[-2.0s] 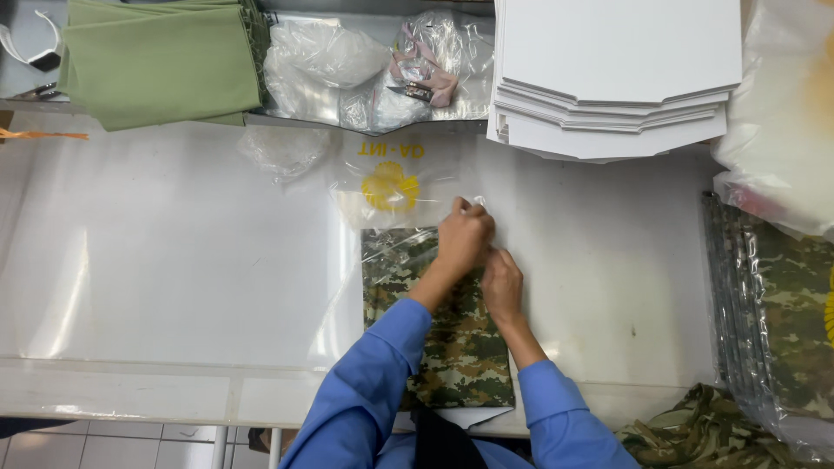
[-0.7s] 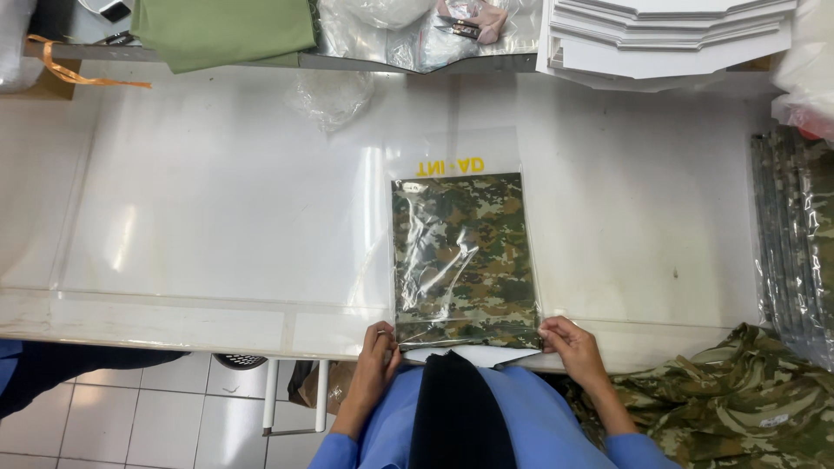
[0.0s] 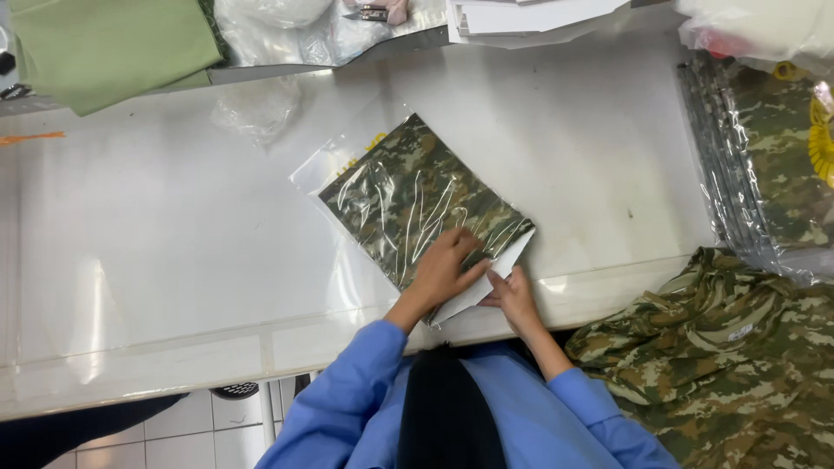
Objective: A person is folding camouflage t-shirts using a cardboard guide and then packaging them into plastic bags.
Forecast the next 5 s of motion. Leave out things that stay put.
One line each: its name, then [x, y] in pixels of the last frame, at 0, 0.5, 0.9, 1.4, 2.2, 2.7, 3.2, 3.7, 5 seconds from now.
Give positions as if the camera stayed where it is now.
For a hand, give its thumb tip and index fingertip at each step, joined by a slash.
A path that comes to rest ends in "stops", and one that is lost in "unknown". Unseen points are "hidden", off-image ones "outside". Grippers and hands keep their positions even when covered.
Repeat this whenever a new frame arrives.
folded camouflage t-shirt with cardboard insert: [426, 215] [409, 224] [432, 187] [436, 169] [424, 208] [421, 197] [416, 193] [415, 191] [396, 179]
clear plastic bag with yellow emblem: [414, 208] [403, 213] [436, 181] [445, 164] [432, 210] [434, 199] [429, 206] [424, 204] [409, 187]
left hand: [487, 278]/[480, 259] [513, 238]/[511, 238] [471, 287]/[468, 265] [439, 278]/[438, 284] [528, 253]/[517, 230] [525, 297]/[513, 270] [441, 264]/[438, 233] [467, 241]/[464, 209] [429, 287]/[412, 260]
right hand: [489, 275]/[495, 278] [484, 280]/[482, 281] [491, 261]/[491, 261] [491, 244]/[495, 252] [494, 286]/[487, 263] [488, 259]/[481, 255] [528, 249]/[556, 243] [555, 235]/[557, 212] [446, 306]/[443, 295]

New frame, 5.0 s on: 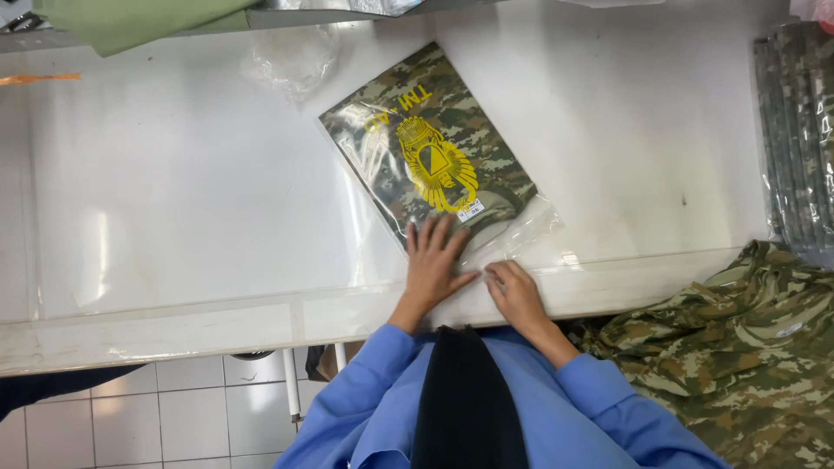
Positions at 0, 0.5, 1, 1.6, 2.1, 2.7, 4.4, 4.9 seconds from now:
folded camouflage t-shirt with cardboard insert: [427, 150] [405, 164] [470, 193] [805, 156] [796, 169] [796, 169] hidden hidden
clear plastic bag with yellow emblem: [437, 159] [411, 175] [474, 200] [800, 165] [791, 178] [791, 178] hidden hidden
camouflage t-shirt: [730, 358] [730, 358] [730, 358] [730, 358] [730, 358] [743, 376] hidden [546, 184]
left hand: [473, 268]/[456, 239] [413, 244]/[384, 231] [531, 287]/[531, 277] outside/[812, 127] [832, 182]/[789, 178] [643, 358]/[642, 350] unknown
right hand: [487, 288]/[485, 277] [515, 199]/[539, 178] [590, 250]/[594, 258] outside outside [675, 343]/[699, 362] unknown

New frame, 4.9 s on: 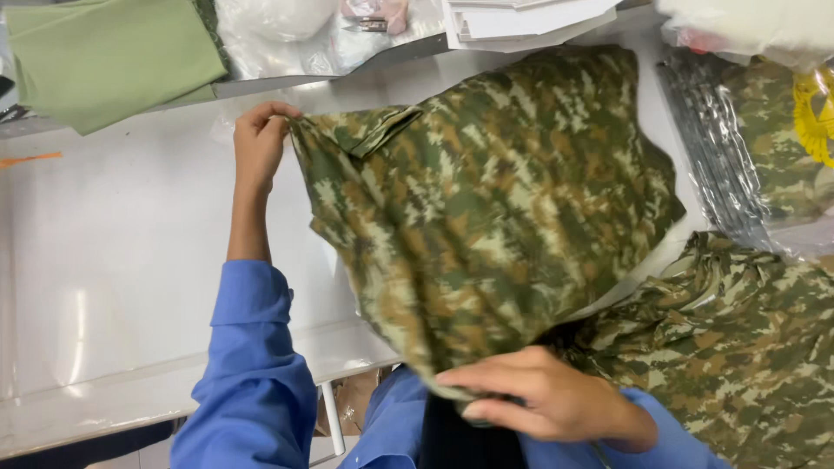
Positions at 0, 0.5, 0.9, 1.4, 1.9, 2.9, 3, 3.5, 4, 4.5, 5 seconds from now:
camouflage t-shirt: [489, 208] [424, 221] [423, 233] [438, 214] [461, 226] [449, 236] stops
left hand: [282, 131]/[299, 118] [356, 278]/[325, 257] [336, 228]/[313, 206] [329, 119]/[295, 98] [355, 269]/[328, 249] [495, 323]/[495, 290] [493, 326]/[489, 293] [454, 315]/[450, 287] [478, 316]/[473, 286] [468, 304]/[469, 283] [466, 301]/[467, 287]
right hand: [496, 418]/[464, 387] [534, 290]/[555, 263] [563, 163]/[565, 164] [563, 100]/[584, 88] [577, 239]/[606, 223] [416, 135]/[414, 123] [415, 131]/[413, 123] [485, 239]/[484, 245] outside outside outside

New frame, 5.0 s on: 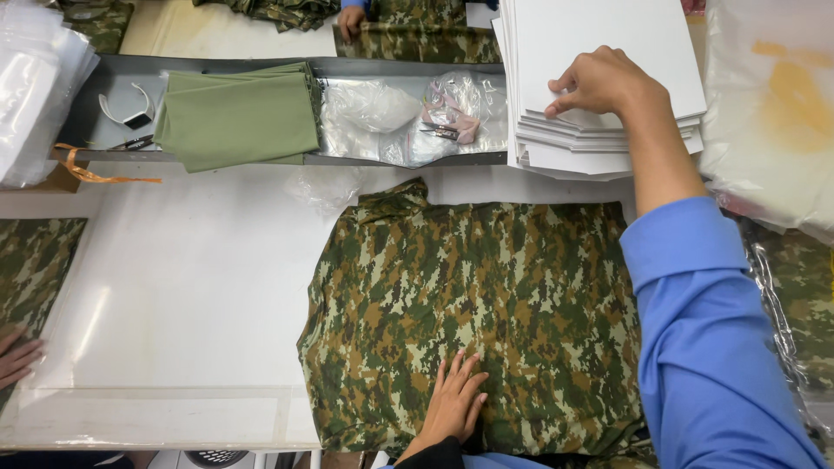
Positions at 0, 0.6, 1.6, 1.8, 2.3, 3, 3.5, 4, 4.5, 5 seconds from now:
camouflage t-shirt: [476, 326] [476, 326] [494, 313] [497, 309] [489, 308] [496, 311] [498, 311] [493, 290] [482, 290] [478, 297]
white cardboard guide sheet: [606, 46] [547, 174] [449, 322] [411, 307] [396, 320] [393, 324] [392, 322] [400, 286] stops
left hand: [487, 398]/[490, 383] [477, 296]/[472, 257] [300, 365]/[308, 361] [296, 369]/[305, 369] [300, 395]/[288, 392] [301, 392]/[287, 390] [336, 371]/[338, 376] [329, 354]/[326, 355] [329, 353]/[325, 355] [345, 350]/[324, 358]
right hand: [555, 115]/[556, 108] [477, 263]/[489, 281] [521, 342]/[526, 325] [485, 327]/[488, 314] [479, 344]/[490, 341] [472, 353]/[484, 344] [426, 452]/[420, 450] [577, 398]/[577, 369] [657, 357]/[656, 351] [619, 347]/[627, 348]

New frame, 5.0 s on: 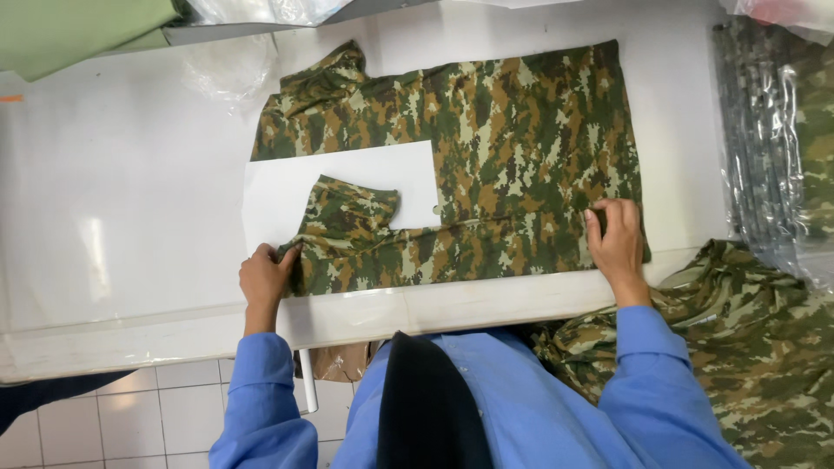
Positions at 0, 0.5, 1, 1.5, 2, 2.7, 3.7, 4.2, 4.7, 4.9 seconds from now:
camouflage t-shirt: [450, 176] [454, 176] [447, 193] [444, 219] [419, 223] [430, 216] [436, 205] [408, 212] [397, 204] [400, 204]
small clear plastic clip: hidden hidden hidden hidden hidden hidden hidden [275, 224] [256, 231] [262, 227]
left hand: [298, 255]/[279, 265] [289, 120]/[284, 120] [271, 185]/[278, 173] [281, 244]/[283, 247] [292, 230]/[295, 230] [293, 233]/[291, 232] [289, 232]/[288, 233] [287, 240]/[276, 232] [280, 240]/[263, 233] [279, 240]/[263, 232]
right hand: [595, 215]/[605, 215] [618, 81]/[614, 83] [631, 130]/[622, 118] [320, 245]/[317, 236] [308, 257]/[296, 243] [305, 250]/[303, 245] [192, 70]/[199, 73] [285, 216]/[277, 216] [264, 222]/[269, 228] [264, 222]/[269, 228]

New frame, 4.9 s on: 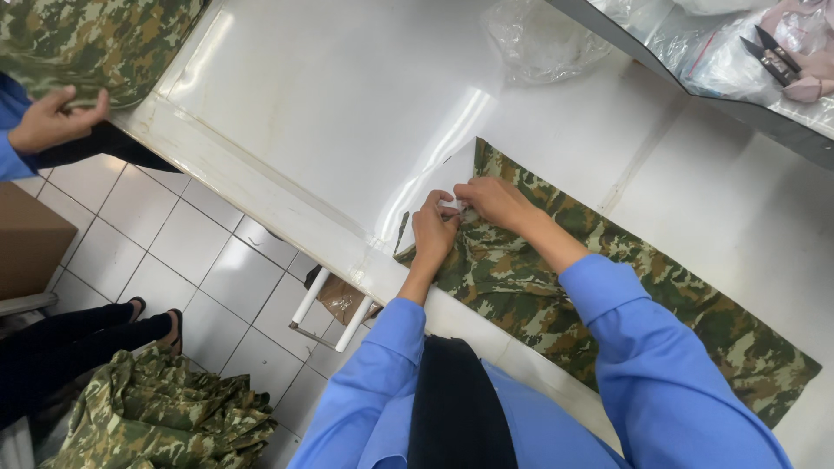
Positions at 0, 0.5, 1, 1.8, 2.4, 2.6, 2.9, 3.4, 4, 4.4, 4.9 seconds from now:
camouflage t-shirt: [602, 293] [610, 299] [609, 316] [588, 302] [606, 312] [601, 307] [591, 303] [693, 384] [590, 298] [569, 273] [555, 256]
white cardboard guide sheet: [446, 176] [446, 176] [446, 176] [446, 176] [446, 176] [446, 176] [446, 176] [529, 252] [510, 215] [551, 170] [575, 153]
small clear plastic clip: [457, 205] [464, 212] [460, 213] [454, 214] [454, 214] [454, 214] [454, 214] [549, 261] hidden hidden hidden
left hand: [459, 224]/[452, 207] [459, 220]/[458, 212] [503, 203]/[494, 163] [552, 290]/[553, 288] [562, 316]/[564, 305] [561, 312]/[557, 303] [565, 307]/[574, 294] [635, 352]/[646, 349] [535, 337]/[527, 338] [511, 268]/[504, 272] [487, 334]/[477, 336]
right hand: [464, 202]/[461, 209] [490, 222]/[465, 221] [695, 374]/[715, 362] [644, 326]/[639, 335] [752, 417]/[767, 417] [744, 415]/[756, 421] [755, 399]/[781, 420] outside [515, 247]/[543, 228] [654, 330]/[671, 326] [624, 350]/[628, 355]

